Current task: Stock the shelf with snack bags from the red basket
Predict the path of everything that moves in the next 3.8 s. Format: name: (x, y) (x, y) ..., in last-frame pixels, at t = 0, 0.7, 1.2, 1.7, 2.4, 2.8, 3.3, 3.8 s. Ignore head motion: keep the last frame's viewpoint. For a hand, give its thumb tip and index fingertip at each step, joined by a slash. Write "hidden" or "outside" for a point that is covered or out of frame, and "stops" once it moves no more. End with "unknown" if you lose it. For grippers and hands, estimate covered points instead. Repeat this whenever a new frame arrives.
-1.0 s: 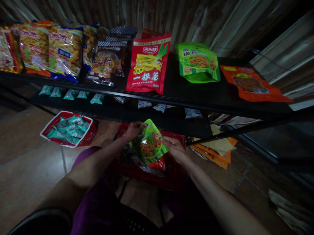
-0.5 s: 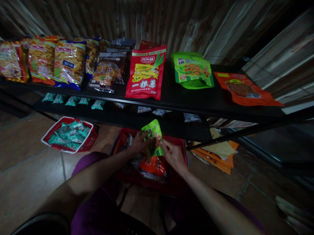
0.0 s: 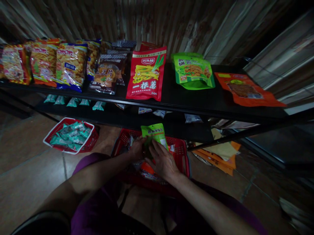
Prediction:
green snack bag: (155, 139) (159, 144) (159, 145) (156, 139) (159, 136) (157, 132) (159, 130) (159, 129)
left hand: (147, 141)/(150, 141) (146, 138)/(151, 141) (148, 139)/(150, 142) (144, 134)/(148, 136) (148, 141)/(148, 141) (145, 138)/(147, 137) (149, 145)/(151, 140) (148, 143)/(150, 141)
right hand: (148, 163)/(149, 152) (172, 140)/(171, 139) (172, 139)/(172, 139) (169, 141)/(167, 142) (172, 139)/(172, 140) (168, 143)/(168, 141) (171, 142)/(171, 140) (170, 142)/(171, 140)

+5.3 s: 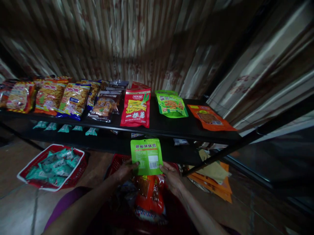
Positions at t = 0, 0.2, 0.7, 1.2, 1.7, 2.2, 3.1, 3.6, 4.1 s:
green snack bag: (147, 156) (147, 164) (154, 169) (163, 165) (160, 168) (157, 159) (156, 164) (173, 162) (173, 161)
left hand: (140, 171)/(141, 169) (139, 178)/(140, 175) (144, 195)/(144, 182) (145, 199)/(144, 187) (145, 196)/(146, 184) (144, 181)/(146, 172) (157, 196)/(158, 180) (164, 208)/(163, 182) (151, 181)/(153, 177)
right hand: (159, 172)/(157, 169) (161, 180)/(158, 176) (175, 203)/(172, 189) (185, 203)/(185, 189) (185, 204)/(182, 189) (182, 189)/(185, 167) (148, 202)/(155, 169) (186, 177)/(172, 173) (191, 172)/(175, 170)

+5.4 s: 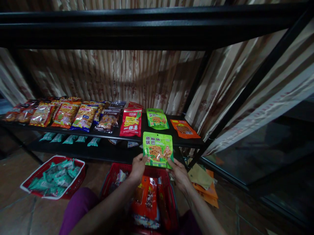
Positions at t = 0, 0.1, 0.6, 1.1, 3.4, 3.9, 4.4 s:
green snack bag: (158, 149) (159, 147) (162, 122) (160, 124) (159, 128) stops
left hand: (150, 161)/(150, 162) (150, 158)/(151, 159) (154, 132)/(156, 133) (152, 135)/(154, 137) (151, 133)/(149, 132) (149, 131)/(149, 132) (150, 127)/(151, 129)
right hand: (167, 164)/(166, 163) (168, 161)/(167, 160) (171, 133)/(171, 134) (170, 134)/(168, 135) (169, 129)/(168, 134) unknown

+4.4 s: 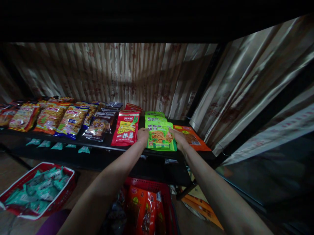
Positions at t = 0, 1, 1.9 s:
left hand: (147, 134)/(149, 136) (147, 131)/(147, 131) (161, 145)/(163, 138)

